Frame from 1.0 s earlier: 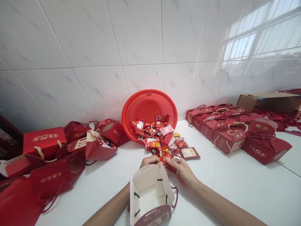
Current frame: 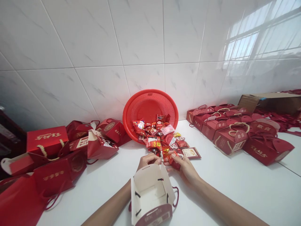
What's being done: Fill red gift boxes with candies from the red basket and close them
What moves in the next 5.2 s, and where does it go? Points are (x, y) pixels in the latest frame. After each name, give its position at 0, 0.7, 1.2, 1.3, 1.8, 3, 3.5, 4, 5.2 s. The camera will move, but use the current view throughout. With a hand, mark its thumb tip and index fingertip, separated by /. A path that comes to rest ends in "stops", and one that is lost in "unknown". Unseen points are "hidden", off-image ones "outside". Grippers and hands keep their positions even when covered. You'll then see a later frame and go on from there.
red gift box with white label: (152, 196) (152, 196) (152, 196) (152, 196) (152, 196) (152, 196) (152, 196) (152, 196) (151, 202)
pink candy packet: (168, 130) (168, 130) (168, 130) (168, 130) (168, 130) (168, 130) (168, 130) (170, 131) (149, 190)
bright red candy packet: (173, 157) (173, 157) (173, 156) (173, 155) (174, 154) (175, 153) (175, 152) (177, 148) (153, 167)
dark red sachet with white label: (179, 158) (179, 157) (179, 157) (179, 156) (179, 155) (179, 153) (179, 153) (181, 150) (166, 159)
left hand: (158, 158)/(159, 164) (141, 146)/(146, 140) (152, 136)/(154, 133) (154, 136)/(155, 129) (151, 126)/(152, 124) (160, 137)/(162, 130) (166, 135)/(167, 126) (169, 133)/(171, 126) (137, 188)/(149, 177)
right hand: (170, 154)/(168, 154) (171, 154)/(169, 155) (172, 154)/(170, 155) (172, 154)/(170, 156) (173, 153)/(172, 153) (173, 150)/(172, 151) (173, 151)/(173, 152) (176, 148)/(176, 147) (154, 179)/(147, 183)

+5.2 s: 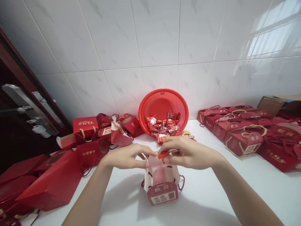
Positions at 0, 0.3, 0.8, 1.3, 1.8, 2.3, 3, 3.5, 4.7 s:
red gift box with white label: (161, 181) (163, 176) (164, 175) (164, 174) (166, 175) (163, 173) stops
bright red candy packet: (164, 154) (163, 166) (159, 175) stops
dark red sachet with white label: (175, 151) (171, 152) (163, 148) (168, 175) stops
dark red sachet with white label: hidden hidden hidden (185, 156) (186, 157) (186, 153) (193, 146) (194, 146) (184, 159)
left hand: (151, 167)/(160, 161) (150, 165)/(164, 158) (150, 163)/(163, 156) (151, 163)/(164, 150) (156, 163)/(164, 152) (164, 141)/(166, 140) (173, 133)/(172, 127) (177, 137)/(178, 138) (170, 138)/(170, 140)
right hand: (166, 159)/(160, 162) (162, 159)/(155, 159) (162, 146)/(160, 146) (179, 127)/(177, 128) (186, 155)/(184, 152) (186, 157)/(181, 153) (191, 144)/(189, 141) (191, 144)/(191, 141) (192, 148)/(188, 149)

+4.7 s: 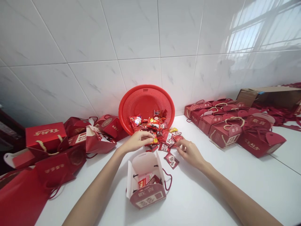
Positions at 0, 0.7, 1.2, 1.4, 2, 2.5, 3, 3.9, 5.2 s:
red gift box with white label: (146, 181) (146, 181) (147, 181) (147, 191) (148, 187) (150, 177) (149, 177) (149, 177) (148, 180)
left hand: (154, 140)/(156, 141) (148, 137)/(148, 138) (146, 157)/(151, 156) (146, 160)/(156, 159) (144, 158)/(152, 157) (151, 147)/(154, 146) (145, 149)/(144, 149) unknown
right hand: (179, 147)/(175, 148) (184, 142)/(180, 142) (174, 158)/(170, 151) (173, 193)/(164, 176) (171, 194)/(161, 186) (171, 154)/(168, 151) (169, 159)/(167, 158) (169, 159)/(166, 158) (157, 187)/(150, 174)

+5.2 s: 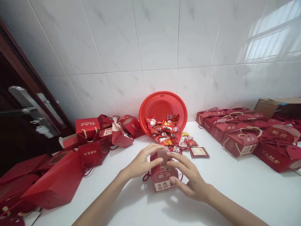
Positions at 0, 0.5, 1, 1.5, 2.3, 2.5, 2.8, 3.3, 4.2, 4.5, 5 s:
red gift box with white label: (163, 171) (163, 171) (162, 171) (164, 174) (163, 170) (163, 169) (164, 168) (161, 165) (169, 161) (173, 165) (173, 164)
left hand: (163, 159)/(167, 148) (164, 160)/(156, 140) (155, 156)/(155, 149) (159, 163)/(162, 160) (159, 163)/(161, 154) (160, 160)/(161, 151) (163, 161)/(165, 157) (150, 141)/(154, 134) (170, 158)/(166, 131) (171, 159)/(167, 142) (176, 162)/(175, 154)
right hand: (173, 177)/(167, 164) (168, 173)/(163, 168) (169, 177)/(163, 165) (169, 169)/(167, 159) (178, 153)/(176, 146) (173, 149)/(171, 143) (162, 162)/(158, 160) (163, 156)/(157, 151) (167, 143)/(163, 134) (167, 145)/(163, 138) (171, 148)/(166, 144)

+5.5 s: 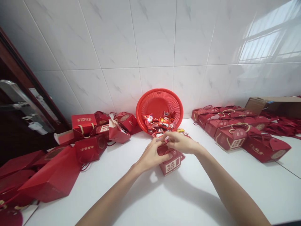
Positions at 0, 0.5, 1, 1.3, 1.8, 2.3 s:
red gift box with white label: (169, 157) (170, 157) (168, 153) (167, 153) (173, 157) (249, 159)
left hand: (171, 154)/(172, 145) (170, 153)/(170, 152) (169, 150)/(167, 140) (168, 150)/(166, 141) (173, 152)/(172, 138) (172, 154)/(172, 152)
right hand: (169, 145)/(162, 144) (166, 142)/(161, 141) (164, 141)/(161, 133) (170, 138)/(164, 132) (174, 134)/(168, 133) (250, 134)/(246, 133)

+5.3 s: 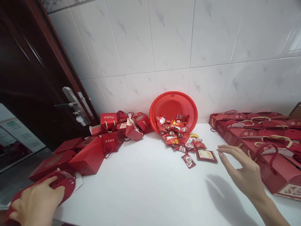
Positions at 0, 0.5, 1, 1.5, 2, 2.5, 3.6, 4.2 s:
red gift box with gold emblem: hidden hidden (122, 173) (172, 165) (169, 175) (167, 172) (167, 161) (168, 162)
right hand: (221, 154)/(218, 153) (219, 155)/(216, 153) (210, 156)/(207, 154) (184, 161)/(180, 150) (170, 162)/(172, 168) (173, 170)/(169, 153) (178, 159)/(175, 140) (195, 139)/(192, 138)

